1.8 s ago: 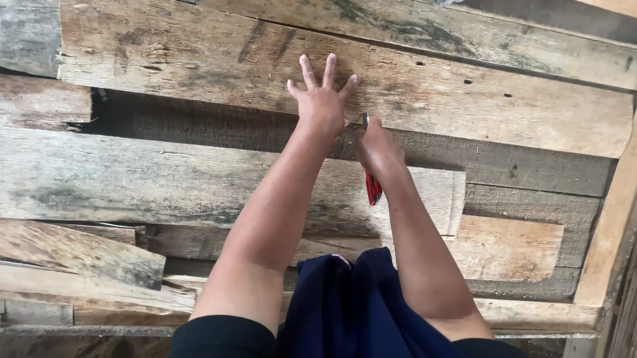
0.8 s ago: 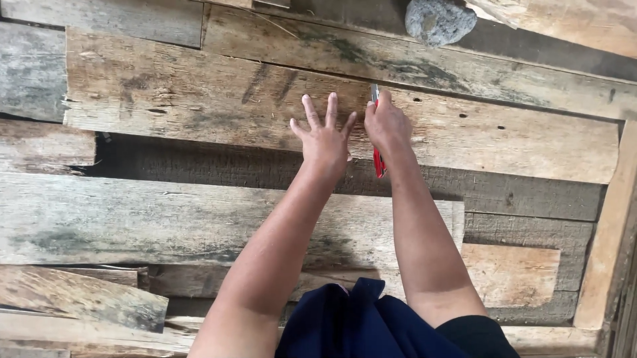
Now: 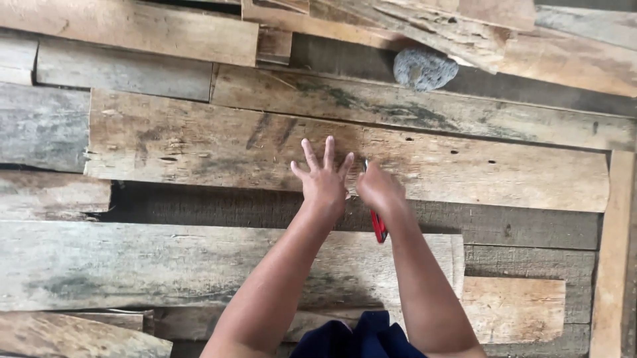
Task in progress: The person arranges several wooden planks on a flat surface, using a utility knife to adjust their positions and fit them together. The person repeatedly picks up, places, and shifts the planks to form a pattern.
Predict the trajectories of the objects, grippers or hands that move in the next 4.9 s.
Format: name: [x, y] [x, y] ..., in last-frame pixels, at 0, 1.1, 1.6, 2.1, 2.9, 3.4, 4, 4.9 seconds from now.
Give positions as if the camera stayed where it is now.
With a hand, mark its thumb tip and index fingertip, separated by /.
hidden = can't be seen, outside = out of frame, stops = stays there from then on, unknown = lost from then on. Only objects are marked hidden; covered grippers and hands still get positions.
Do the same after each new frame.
red utility knife: [376, 211] [399, 170] [399, 169] [399, 169] [454, 231] [464, 225] [464, 225] [456, 215]
short brown plank with holes: [221, 147] [221, 147] [206, 143] [156, 144] [171, 160] stops
left hand: [344, 197]/[349, 160] [290, 196]/[262, 181] [264, 176]/[258, 175] [155, 180]/[125, 183] [390, 202]/[391, 156] [395, 197]/[391, 153] stops
right hand: [355, 180]/[363, 179] [382, 182]/[395, 152] [384, 181]/[396, 149] [385, 181]/[398, 148] [454, 208]/[456, 213] [468, 201]/[466, 206] [467, 198]/[465, 204] [456, 191]/[455, 196]

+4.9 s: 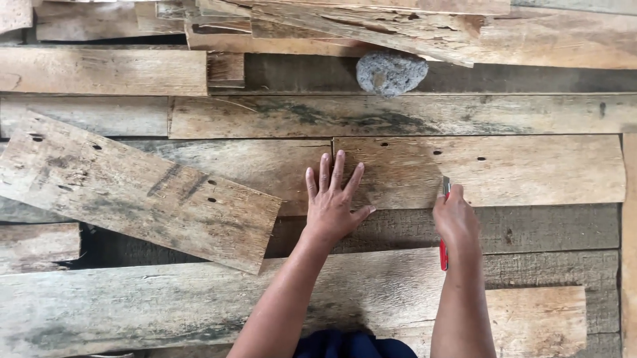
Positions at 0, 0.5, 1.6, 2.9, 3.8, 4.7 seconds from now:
red utility knife: [444, 225] [445, 231] [317, 260] [506, 339] [403, 267] [382, 256]
short brown plank with holes: [137, 189] [137, 189] [161, 177] [328, 224] [265, 229] [271, 233]
long pale plank with dark stains: [209, 303] [209, 303] [209, 303] [110, 302] outside outside
left hand: [372, 211]/[361, 166] [372, 214]/[360, 169] [182, 228]/[159, 220] outside/[173, 354] outside [79, 282]/[69, 253]
right hand: [441, 199]/[443, 204] [438, 204]/[437, 212] [287, 237]/[305, 216] [490, 324]/[508, 295] [380, 250]/[391, 239] [362, 239]/[374, 225]

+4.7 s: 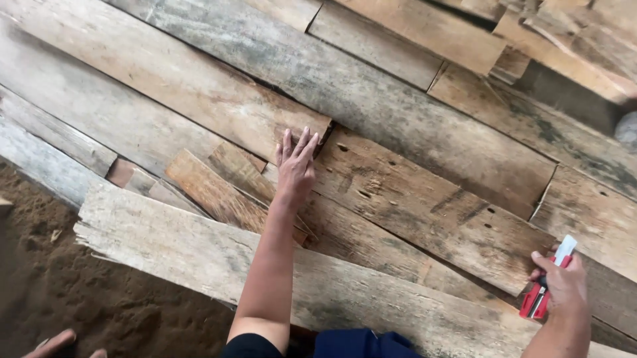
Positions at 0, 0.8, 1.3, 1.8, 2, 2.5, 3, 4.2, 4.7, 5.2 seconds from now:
red utility knife: [546, 280] [548, 283] [545, 282] [560, 266] [540, 267] [576, 268] [525, 287] [457, 285] [512, 308] [522, 315]
short brown plank with holes: [430, 209] [431, 208] [548, 130] [550, 174] [523, 196] [521, 224] [495, 195] [431, 204] stops
left hand: [310, 160]/[317, 134] [310, 164]/[316, 140] [437, 216]/[406, 166] [371, 188]/[397, 169] [375, 179]/[397, 159] [350, 163]/[375, 171] [358, 176]/[349, 154] [318, 144]/[318, 121] [323, 153]/[321, 123] [322, 153]/[320, 122]
right hand: [534, 256]/[550, 251] [539, 262]/[552, 253] [548, 250]/[567, 252] [586, 238]/[592, 224] [553, 238]/[560, 237] [599, 261]/[594, 262] [567, 280]/[583, 288] [482, 260]/[484, 259] [530, 290]/[538, 294] [522, 288]/[532, 296]

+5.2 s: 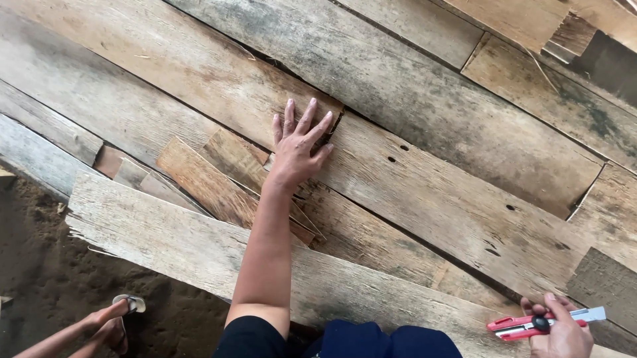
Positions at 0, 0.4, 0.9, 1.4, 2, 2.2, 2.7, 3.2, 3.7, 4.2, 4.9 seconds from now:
red utility knife: [542, 323] [541, 321] [537, 322] [537, 323] [534, 325] [536, 325] [537, 328] [562, 327] [531, 316] [550, 334] [566, 275]
short brown plank with holes: [451, 206] [449, 206] [451, 205] [445, 205] [427, 199] [427, 199] [428, 200] [443, 207] [438, 205] [436, 201] [431, 196]
left hand: [333, 148]/[331, 111] [315, 143]/[332, 115] [326, 151]/[333, 114] [332, 155]/[337, 121] [331, 155]/[336, 123] [331, 155]/[336, 123] [331, 155]/[336, 123] [331, 157]/[340, 117] [373, 195]/[387, 177] [452, 245]/[454, 215] [505, 258]/[513, 224]
right hand: [545, 294]/[555, 305] [545, 294]/[553, 301] [540, 298]/[547, 298] [543, 296]/[548, 299] [529, 294]/[534, 298] [531, 296]/[536, 301] [533, 297]/[542, 301] [551, 295]/[572, 298] [511, 313]/[515, 306] [533, 337]/[538, 321] [548, 276]/[567, 246]

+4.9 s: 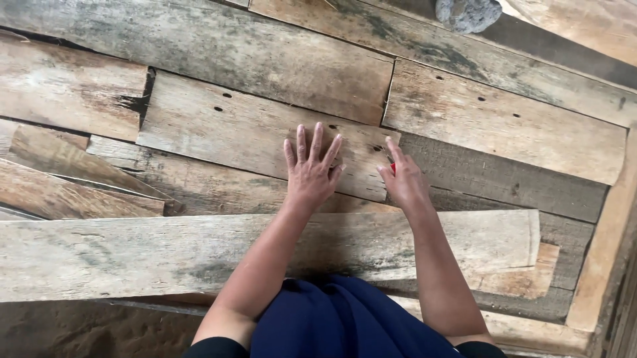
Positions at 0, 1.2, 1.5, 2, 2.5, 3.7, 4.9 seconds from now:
red utility knife: [393, 165] [388, 162] [385, 163] [397, 166] [416, 233] [406, 307] [361, 253]
long pale plank with dark stains: [219, 254] [219, 254] [219, 254] [219, 254] [227, 254] [329, 256] [266, 47]
left hand: [344, 168]/[341, 137] [239, 128]/[219, 102] [239, 128]/[220, 102] [248, 130]/[228, 104] [337, 243]/[332, 210] [499, 234]/[518, 213] [220, 56]/[228, 63]
right hand: [380, 171]/[388, 142] [375, 171]/[387, 139] [372, 169]/[385, 138] [383, 170]/[395, 154] [402, 243]/[409, 222] [432, 270]/[421, 265] [350, 228]/[348, 221]

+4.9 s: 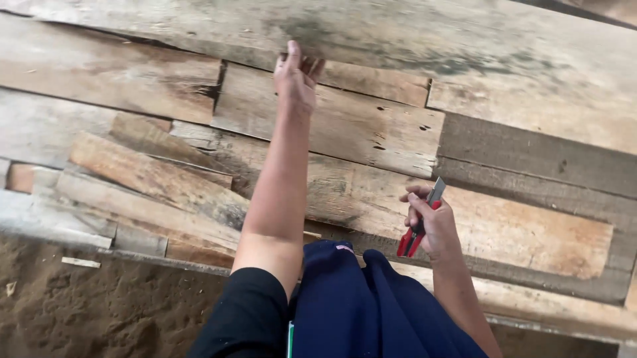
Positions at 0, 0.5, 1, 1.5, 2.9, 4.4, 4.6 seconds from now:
red utility knife: [421, 220] [376, 214] [282, 218] [234, 189] [334, 173] [484, 194] [478, 197]
long pale plank with dark stains: [338, 28] [330, 58] stops
bunch of narrow wood scraps: [159, 184] [159, 184] [159, 184] [178, 208] [221, 169] [420, 188] [411, 191]
left hand: [292, 42]/[297, 49] [277, 130]/[267, 113] [223, 237]/[198, 234] [209, 226]/[195, 225] [242, 193]/[230, 181] [433, 219]/[412, 213] [421, 228]/[407, 223]
right hand: [409, 196]/[407, 191] [353, 217]/[356, 207] [269, 232]/[277, 212] [214, 208]/[230, 173] [305, 182]/[309, 164] [469, 217]/[472, 192] [463, 219]/[471, 180]

